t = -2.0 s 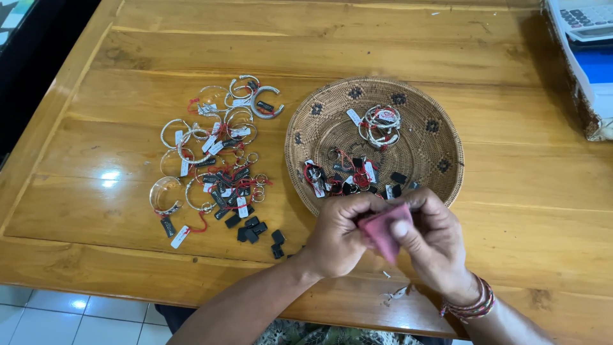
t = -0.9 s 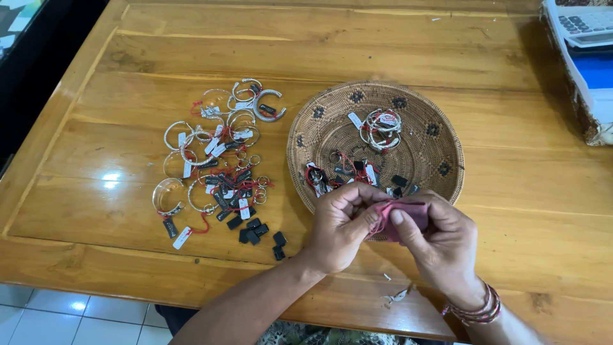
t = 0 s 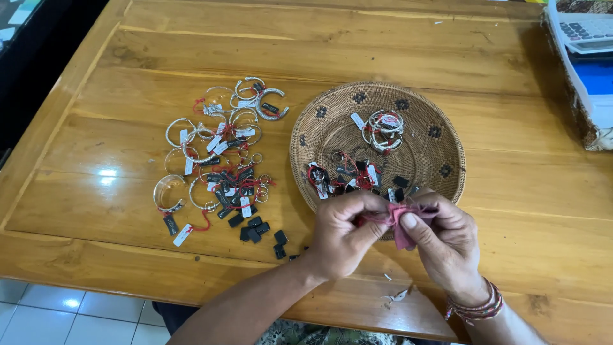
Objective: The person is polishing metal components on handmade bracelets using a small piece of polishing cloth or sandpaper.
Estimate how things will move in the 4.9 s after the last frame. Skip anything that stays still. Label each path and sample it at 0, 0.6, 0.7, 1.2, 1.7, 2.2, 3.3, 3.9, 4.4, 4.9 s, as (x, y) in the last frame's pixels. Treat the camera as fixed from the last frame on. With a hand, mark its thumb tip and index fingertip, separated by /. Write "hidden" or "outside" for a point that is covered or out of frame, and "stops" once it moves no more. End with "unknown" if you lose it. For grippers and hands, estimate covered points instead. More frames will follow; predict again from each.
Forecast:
pink polishing cloth: (403, 223) (407, 224) (409, 221) (411, 217) (412, 216) (418, 213) (404, 224) (397, 208) (402, 217) (394, 206)
small silver ring with red string and tag: (390, 217) (389, 222) (389, 219) (395, 221) (394, 212) (394, 218) (394, 206) (391, 202) (394, 208) (389, 197)
left hand: (397, 222)/(396, 219) (398, 224)/(396, 221) (396, 223)/(393, 228) (398, 221)/(392, 230) (395, 221)/(394, 213) (403, 228)/(389, 234) (393, 211)/(392, 203) (389, 207)/(385, 202) (393, 218)/(392, 207) (388, 204)/(384, 200)
right hand: (407, 217)/(404, 219) (410, 222)/(401, 222) (410, 216)/(395, 205) (414, 212)/(400, 206) (415, 215)/(401, 203) (424, 212)/(405, 199) (403, 223)/(392, 214) (393, 224)/(396, 208) (401, 224)/(392, 216) (390, 220)/(389, 202)

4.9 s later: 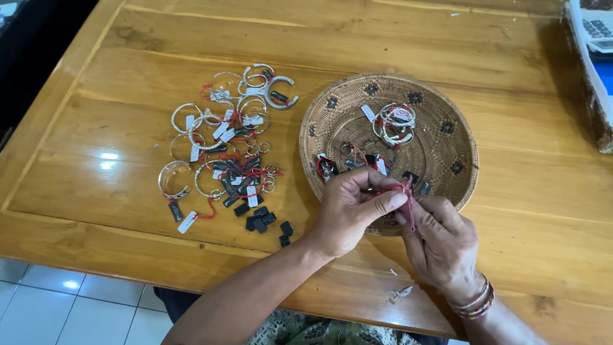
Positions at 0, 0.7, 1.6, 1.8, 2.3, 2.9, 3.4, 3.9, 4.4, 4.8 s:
pink polishing cloth: (407, 201) (410, 216) (406, 203) (417, 222) (416, 226) (415, 211) (420, 214) (420, 206) (419, 212) (418, 212)
small silver ring with red string and tag: (403, 192) (403, 199) (401, 193) (406, 201) (406, 203) (406, 210) (407, 206) (405, 202) (409, 211) (409, 209)
left hand: (402, 199)/(398, 195) (401, 206)/(403, 204) (401, 202)/(400, 198) (403, 210)/(405, 199) (405, 211)/(407, 200) (411, 220)/(412, 207) (409, 214)/(414, 200) (409, 214)/(412, 194) (414, 224)/(416, 206) (411, 220)/(415, 202)
right hand: (402, 215)/(402, 197) (409, 229)/(407, 205) (402, 221)/(399, 197) (423, 230)/(407, 208) (432, 233)/(416, 210) (416, 216)/(414, 209) (411, 221)/(421, 216) (412, 217)/(419, 210) (412, 224)/(418, 221) (415, 223)/(418, 219)

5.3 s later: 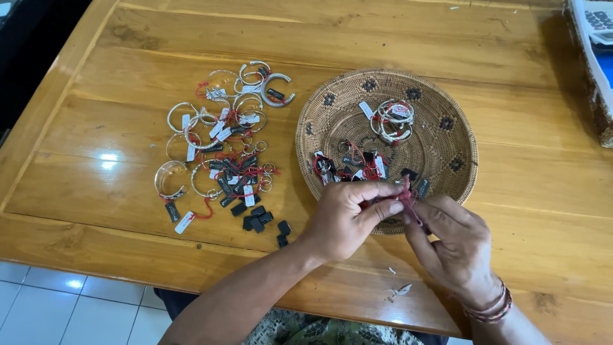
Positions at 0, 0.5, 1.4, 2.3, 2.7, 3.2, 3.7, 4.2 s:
pink polishing cloth: (408, 200) (413, 205) (424, 212) (422, 211) (427, 213) stops
small silver ring with red string and tag: (400, 197) (402, 200) (407, 207) (405, 203) (407, 206) stops
left hand: (402, 207)/(408, 190) (404, 210)/(410, 192) (412, 217)/(410, 193) stops
right hand: (406, 216)/(404, 206) (411, 218)/(407, 205) (408, 220)/(411, 213) (412, 217)/(411, 209) (414, 222)/(409, 216) (420, 220)/(410, 207) (426, 219)/(420, 208) (424, 219)/(420, 208)

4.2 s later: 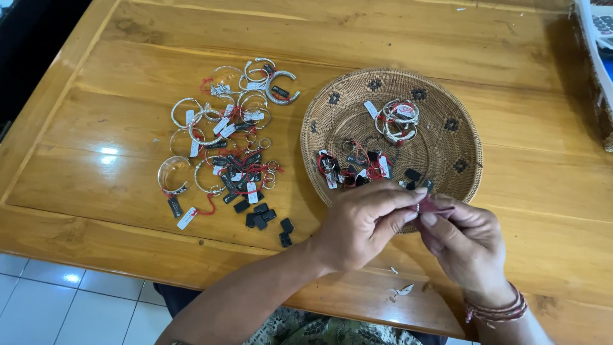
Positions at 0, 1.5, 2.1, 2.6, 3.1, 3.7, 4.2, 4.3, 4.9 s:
pink polishing cloth: (433, 210) (424, 214) (429, 215) (440, 206) (446, 205) (450, 205) (457, 202) (461, 200) (470, 198)
small silver ring with red string and tag: (417, 206) (413, 205) (417, 212) (377, 164) (357, 146) (288, 160) (285, 184) (283, 183) (281, 177)
left hand: (413, 213)/(423, 194) (413, 214)/(412, 201) (417, 219)/(417, 204) (380, 171)/(379, 158) (357, 149)/(359, 140) (291, 165)/(290, 150) (290, 187)/(285, 185) (290, 186)/(284, 182) (340, 146)/(347, 142)
right hand: (427, 218)/(423, 208) (416, 219)/(414, 210) (423, 222)/(416, 216) (447, 210)/(439, 204) (450, 211)/(439, 207) (454, 214)/(442, 209) (461, 212)/(448, 207) (466, 212)/(452, 204) (482, 215)/(466, 203)

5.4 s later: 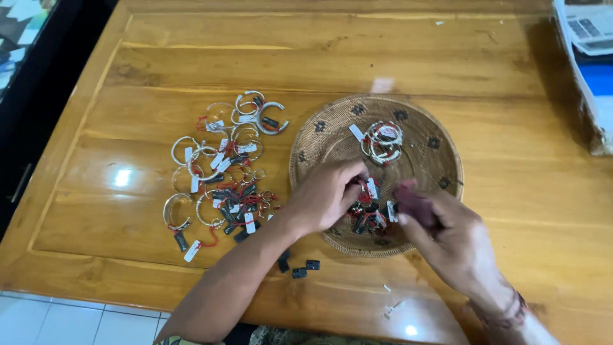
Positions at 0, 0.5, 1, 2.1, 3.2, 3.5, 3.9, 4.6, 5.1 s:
pink polishing cloth: (414, 203) (375, 204) hidden (356, 207) (356, 207) (356, 207) (367, 188) stops
small silver ring with red string and tag: (364, 182) (370, 202) (368, 208) (335, 183) (319, 170) (316, 163) (321, 167) (323, 163) (339, 172)
left hand: (360, 187)/(363, 183) (361, 212)/(378, 187) (367, 216)/(368, 200) (334, 183)/(336, 179) (322, 179)/(320, 179) (318, 169)/(316, 171) (326, 173)/(322, 178) (327, 167)/(324, 173) (338, 183)/(340, 183)
right hand: (403, 221)/(410, 211) (367, 212)/(365, 207) (377, 210)/(368, 202) (292, 273)/(306, 275) (379, 233)/(377, 217) (382, 210)/(385, 196) (381, 191)/(378, 188) (335, 233)/(336, 232) (375, 192)/(373, 191)

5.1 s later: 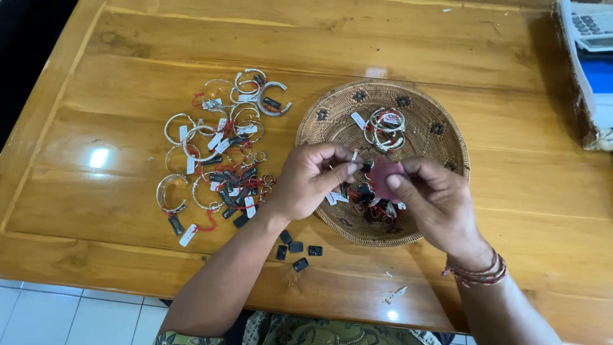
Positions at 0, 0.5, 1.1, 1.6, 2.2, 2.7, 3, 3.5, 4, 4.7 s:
pink polishing cloth: (385, 178) (381, 191) (390, 182) (396, 179) (388, 190) (387, 190) (389, 192) (399, 191) (390, 199) (400, 198)
small silver ring with red string and tag: (355, 157) (368, 191) (386, 198) (385, 195) (374, 193) (380, 201) (376, 195) (395, 209) hidden hidden
left hand: (354, 168)/(355, 169) (384, 190)/(380, 203) (390, 198)/(385, 207) (388, 195)/(385, 202) (387, 196)/(386, 205) (387, 204)/(396, 210) (382, 201)/(386, 209) (395, 211)/(404, 215) (388, 202)/(386, 212) (402, 217)/(402, 220)
right hand: (392, 179)/(389, 178) (382, 177)/(374, 192) (396, 180)/(387, 190) (395, 177)/(392, 194) (388, 185)/(380, 198) (397, 183)/(384, 208) (392, 188)/(381, 192) (406, 180)/(391, 190) (389, 195)/(378, 197) (398, 194)/(387, 195)

